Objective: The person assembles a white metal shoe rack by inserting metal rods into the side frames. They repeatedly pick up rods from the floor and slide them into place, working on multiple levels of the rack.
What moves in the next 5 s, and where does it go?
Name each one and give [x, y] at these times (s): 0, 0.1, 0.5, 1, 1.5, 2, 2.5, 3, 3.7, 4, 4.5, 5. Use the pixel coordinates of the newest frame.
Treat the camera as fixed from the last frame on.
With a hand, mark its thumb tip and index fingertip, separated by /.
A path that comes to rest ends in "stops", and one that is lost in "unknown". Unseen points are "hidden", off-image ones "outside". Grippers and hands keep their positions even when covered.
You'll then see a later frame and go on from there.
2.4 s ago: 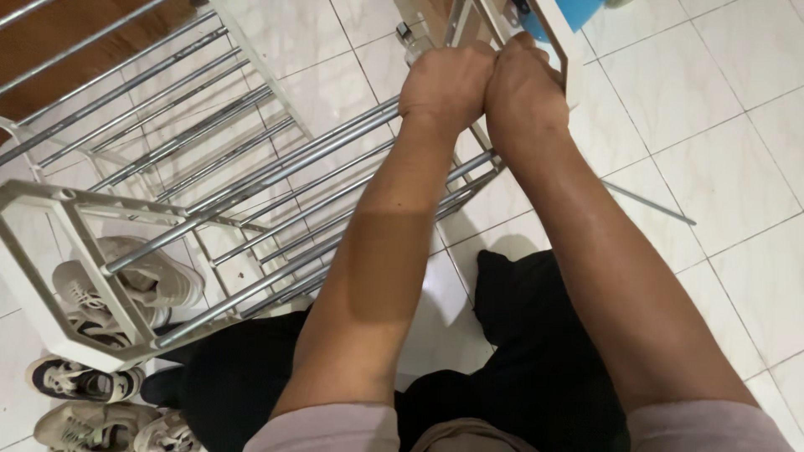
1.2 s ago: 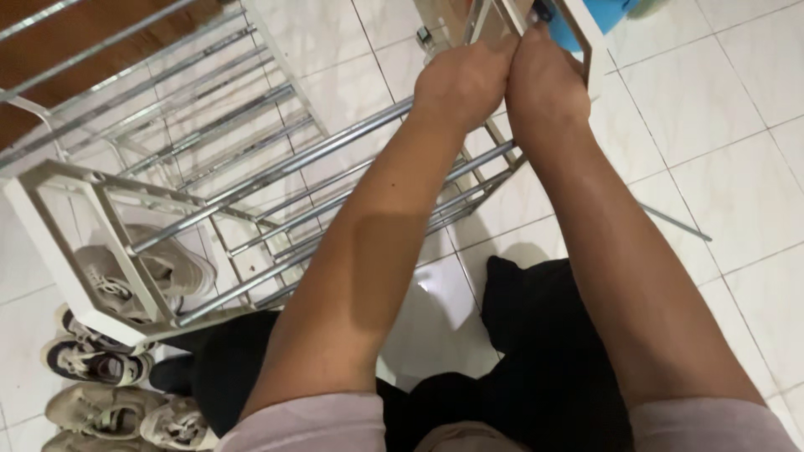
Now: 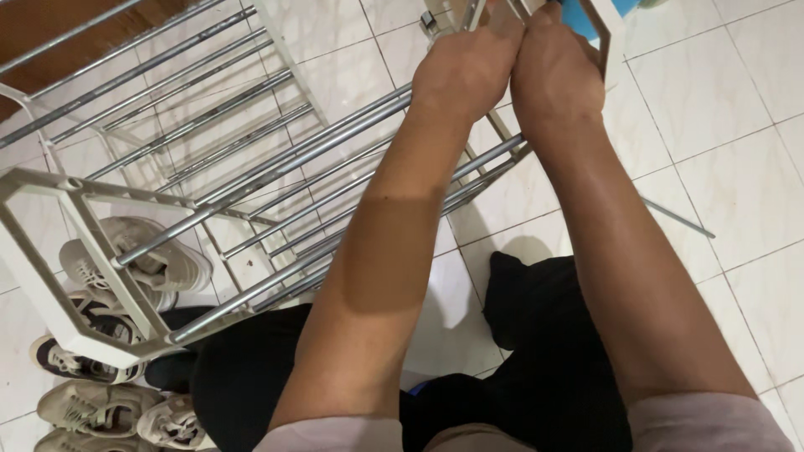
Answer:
white shoe rack with metal bars: [314, 213] [316, 213] [315, 210] [323, 210] [319, 203] [317, 203] [321, 198] [323, 194] [312, 197] [320, 197] [320, 185] [320, 189]
silver metal rod: [320, 144] [319, 146] [319, 153] [329, 158] [317, 133] [321, 144] [325, 150] [327, 151] [317, 155] [321, 153] [319, 125] [308, 133]
left hand: [491, 50]/[488, 13] [494, 47]/[493, 28] [518, 45]/[518, 40] [513, 62]/[523, 39] [502, 45]/[518, 25] [506, 46]/[515, 31] [509, 81]/[512, 54] [528, 83]/[515, 81] [510, 84]/[480, 107] [513, 91]/[486, 90] [452, 97]/[438, 85] [459, 87]/[435, 89]
right hand: [534, 51]/[550, 30] [538, 56]/[552, 27] [534, 65]/[551, 34] [539, 69]/[552, 34] [544, 66]/[555, 34] [535, 56]/[556, 13] [634, 46]/[632, 42] [540, 39]/[533, 86] [535, 45]/[525, 93] [534, 61]/[531, 81] [507, 141]/[522, 97] [510, 93]/[527, 35]

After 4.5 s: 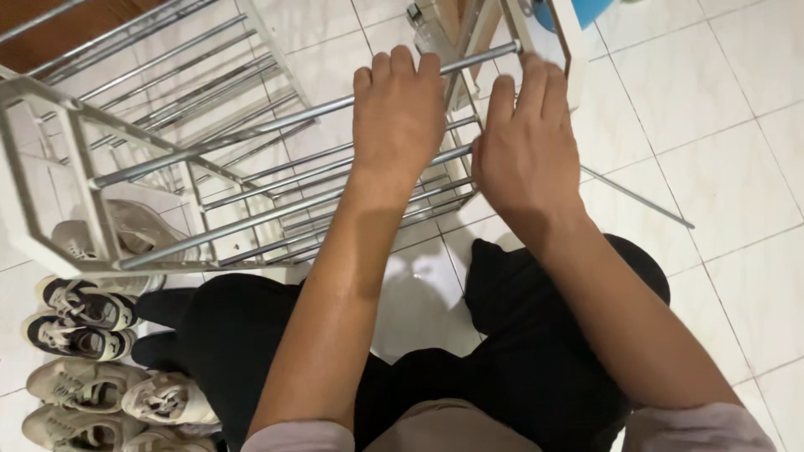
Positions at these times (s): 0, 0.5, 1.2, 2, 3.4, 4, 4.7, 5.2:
white shoe rack with metal bars: [314, 176] [308, 180] [316, 178] [351, 165] stops
silver metal rod: [618, 188] [618, 188] [618, 188] [618, 188] [625, 232] [734, 219] [635, 212] [459, 229]
left hand: [442, 86]/[428, 74] [449, 76]/[426, 78] [453, 74]/[435, 75] [547, 247]/[557, 229] [534, 190]/[544, 176] [563, 194]/[553, 195] [256, 286]/[224, 271] [7, 240]/outside
right hand: [494, 127]/[508, 83] [498, 82]/[514, 25] [478, 90]/[500, 55] [652, 230]/[664, 213] [632, 243]/[633, 231] [631, 217]/[637, 202] [557, 225]/[571, 201] [283, 201]/[267, 166]

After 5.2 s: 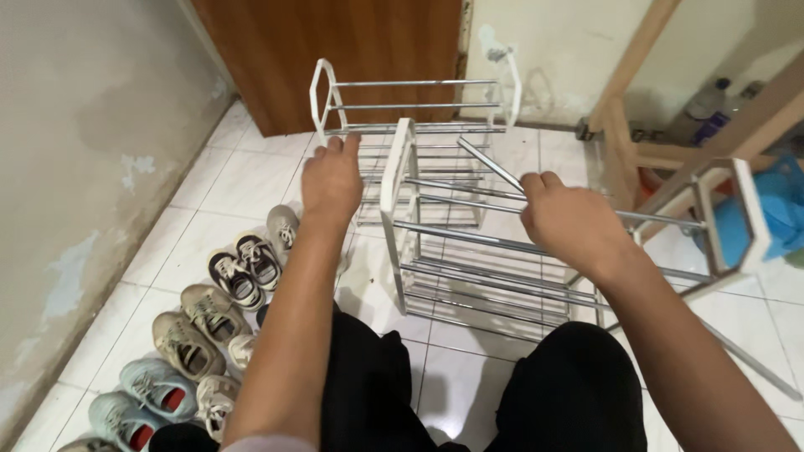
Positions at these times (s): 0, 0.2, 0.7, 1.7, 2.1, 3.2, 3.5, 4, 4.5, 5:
white shoe rack with metal bars: [540, 264] [540, 264] [515, 260] [540, 263] [534, 255] [523, 255] [523, 255] [536, 255] [535, 247] [491, 247]
silver metal rod: [634, 274] [590, 172] [560, 193] [618, 225] [586, 177] [567, 172] [562, 164] [558, 170] [566, 169] [543, 166]
left hand: [351, 162]/[356, 136] [374, 157]/[368, 136] [376, 167]/[376, 136] [415, 165]/[411, 152] [416, 156]/[408, 143] [416, 173]/[406, 149] [417, 178]/[403, 151] [415, 163]/[408, 152] [526, 197]/[508, 168] [671, 191]/[701, 179]
right hand: [531, 209]/[531, 189] [482, 168]/[490, 161] [448, 178]/[461, 181] [500, 182]/[500, 180] [467, 167]/[464, 156] [444, 157]/[454, 171] [440, 162]/[450, 157] [451, 175]/[456, 147] [766, 226]/[794, 209] [715, 204]/[716, 188]

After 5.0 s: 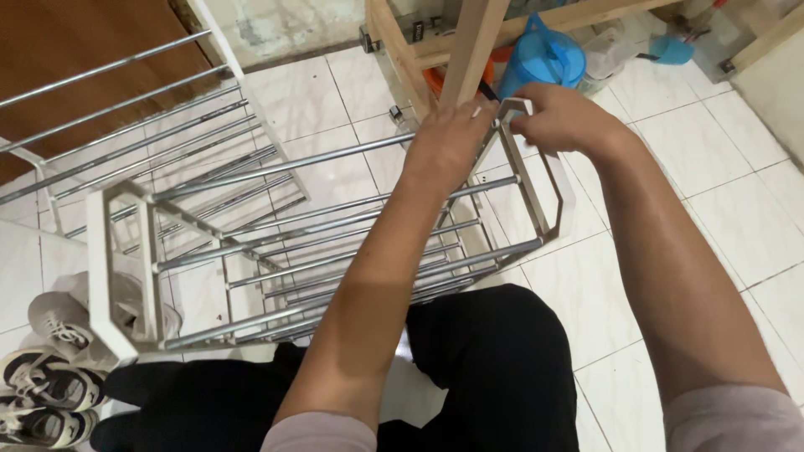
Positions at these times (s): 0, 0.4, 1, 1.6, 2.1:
left hand: [470, 128]/[491, 103] [469, 129]/[489, 115] [464, 133]/[490, 117] [471, 129]/[484, 106] [444, 146]/[419, 132]
right hand: [515, 125]/[512, 102] [522, 123]/[508, 101] [518, 122]/[506, 103] [504, 116]/[503, 89] [502, 142]/[506, 105]

